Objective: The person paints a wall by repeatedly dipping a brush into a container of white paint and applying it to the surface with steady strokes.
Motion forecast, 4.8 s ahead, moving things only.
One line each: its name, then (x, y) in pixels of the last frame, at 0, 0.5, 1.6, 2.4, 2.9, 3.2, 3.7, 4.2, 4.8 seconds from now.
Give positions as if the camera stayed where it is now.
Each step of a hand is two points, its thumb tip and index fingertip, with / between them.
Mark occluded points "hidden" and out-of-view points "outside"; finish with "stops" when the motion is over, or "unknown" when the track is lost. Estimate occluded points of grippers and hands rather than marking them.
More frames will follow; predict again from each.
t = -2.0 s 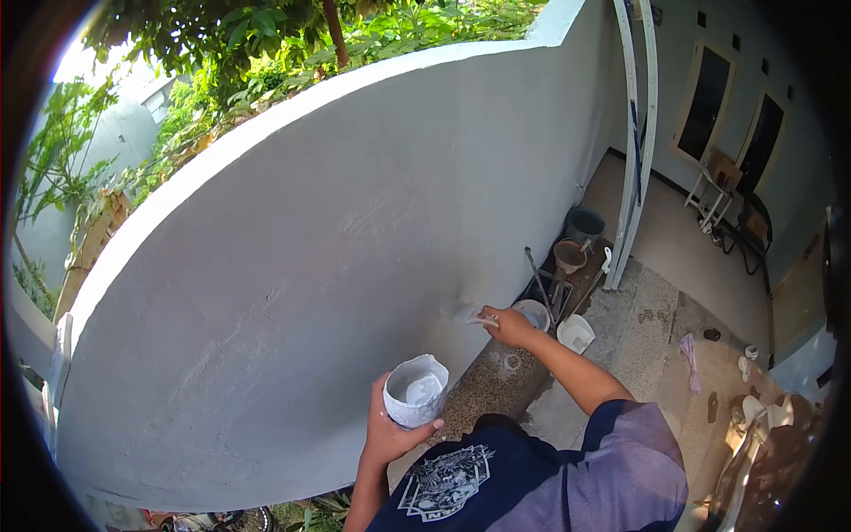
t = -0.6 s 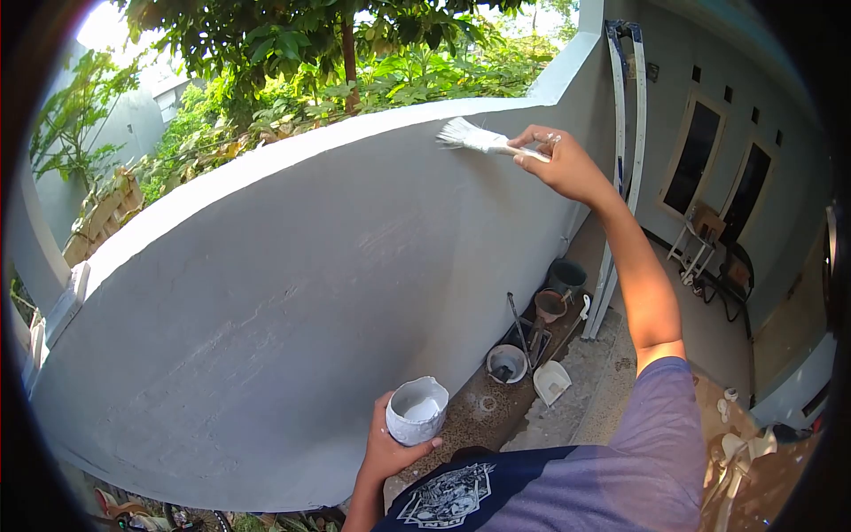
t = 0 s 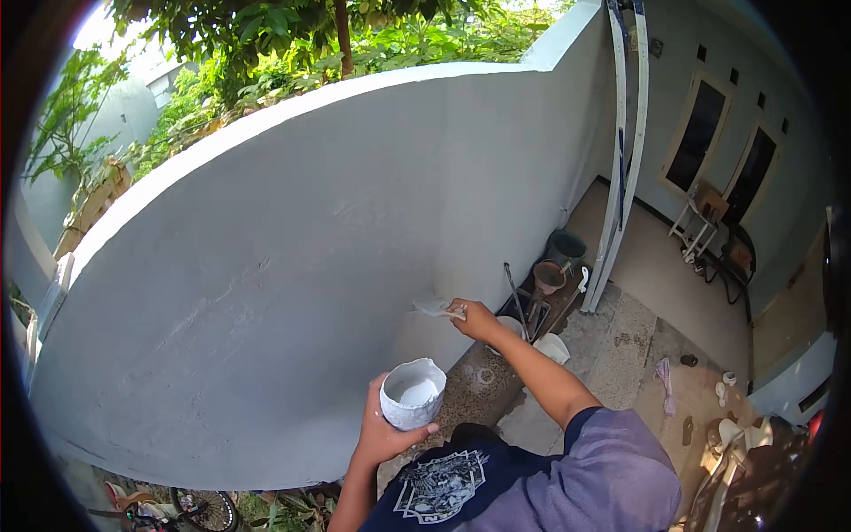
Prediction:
wooden-handled paintbrush: (440, 310) (447, 248) (437, 335) (428, 279) (426, 316) (432, 213) (424, 297) (454, 279) (445, 287)
cut plastic container of white paint: (412, 394) (407, 402) (410, 386) (379, 395) (382, 393) (381, 389) (375, 394) (373, 397) (411, 367)
left hand: (435, 426)/(397, 374) (436, 433)/(391, 382) (438, 415)/(394, 362) (414, 426)/(365, 375) (412, 425)/(367, 371) (413, 424)/(368, 370) (407, 427)/(361, 374) (407, 432)/(359, 377) (448, 396)/(394, 347)
right hand: (452, 316)/(450, 308) (463, 255)/(458, 246) (445, 336)/(443, 328) (434, 299)/(433, 295) (436, 322)/(437, 334) (453, 223)/(443, 237) (435, 302)/(437, 324) (463, 281)/(466, 296) (451, 299)/(453, 315)

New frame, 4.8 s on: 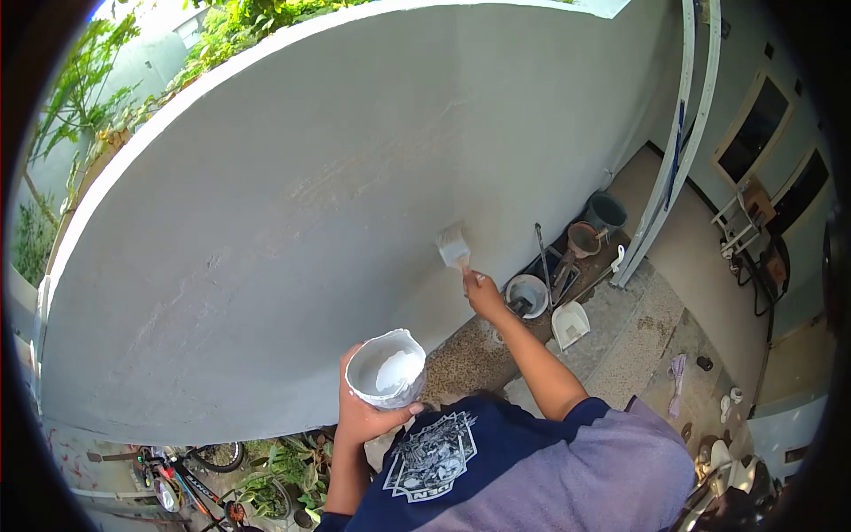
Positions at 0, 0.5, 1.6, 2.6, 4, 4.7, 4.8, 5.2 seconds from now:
wooden-handled paintbrush: (457, 254) (480, 218) (496, 178) (480, 195) (498, 94) (487, 134) (479, 187) (465, 263)
cut plastic container of white paint: (387, 370) (450, 355) (505, 385) (464, 419) (479, 385) (485, 391) (488, 390) (480, 387)
left hand: (422, 409)/(372, 343) (493, 385)/(434, 332) (551, 402)/(486, 369) (519, 425)/(455, 404) (528, 396)/(470, 369) (529, 405)/(465, 379) (530, 405)/(466, 379) (524, 405)/(458, 373)
right hand: (462, 270)/(463, 287) (493, 223)/(493, 244) (511, 194)/(507, 218) (493, 207)/(494, 232) (508, 114)/(505, 143) (501, 158)/(500, 185) (493, 207)/(494, 229) (484, 272)/(484, 282)

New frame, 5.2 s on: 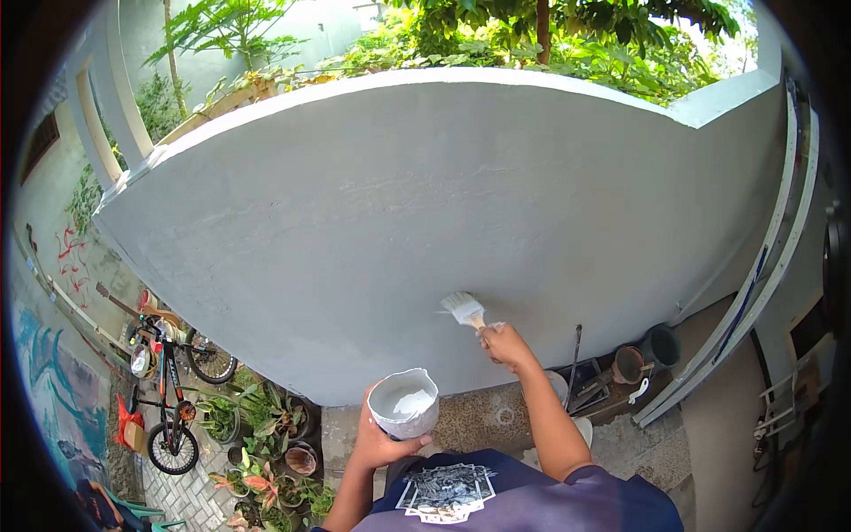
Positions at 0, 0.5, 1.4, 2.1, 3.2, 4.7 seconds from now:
wooden-handled paintbrush: (469, 314) (450, 193) (476, 104) (520, 187) (504, 285) (478, 228)
cut plastic container of white paint: (404, 403) (366, 381) (325, 346) (313, 338) (321, 344) (307, 356)
left hand: (429, 442)/(396, 383) (386, 421)/(363, 358) (319, 385)/(332, 328) (309, 373)/(325, 324) (315, 381)/(328, 326) (304, 392)/(318, 342)
right hand: (481, 329)/(478, 338) (462, 217)/(454, 224) (489, 141)/(479, 149) (524, 205)/(530, 215) (502, 299)/(512, 309) (469, 249)/(464, 259)

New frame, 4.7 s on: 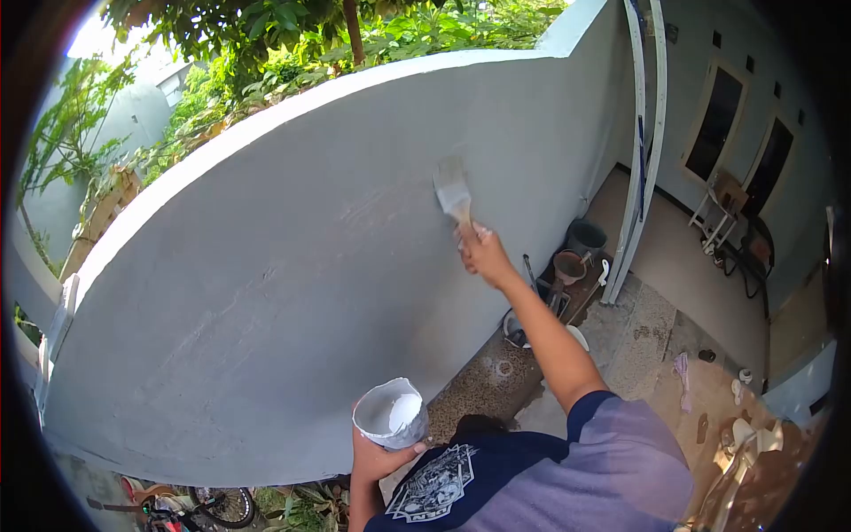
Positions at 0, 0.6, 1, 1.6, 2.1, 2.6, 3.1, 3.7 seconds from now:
wooden-handled paintbrush: (457, 203) (449, 278) (482, 84) (439, 351) (420, 160) (401, 379) (340, 254) (440, 393)
cut plastic container of white paint: (391, 414) (397, 428) (395, 425) (366, 446) (374, 443) (379, 470) (439, 504) (445, 510)
left hand: (423, 445)/(387, 394) (431, 461)/(390, 408) (432, 458)/(384, 404) (403, 469)/(360, 428) (414, 471)/(358, 423) (423, 487)/(355, 456) (492, 503)/(416, 494) (498, 510)/(426, 501)
right hand: (461, 224)/(456, 237) (460, 279)/(473, 292) (492, 114)/(469, 140) (446, 352)/(451, 369) (445, 193)/(428, 212) (412, 385)/(419, 400) (369, 288)/(359, 311) (449, 400)/(450, 404)

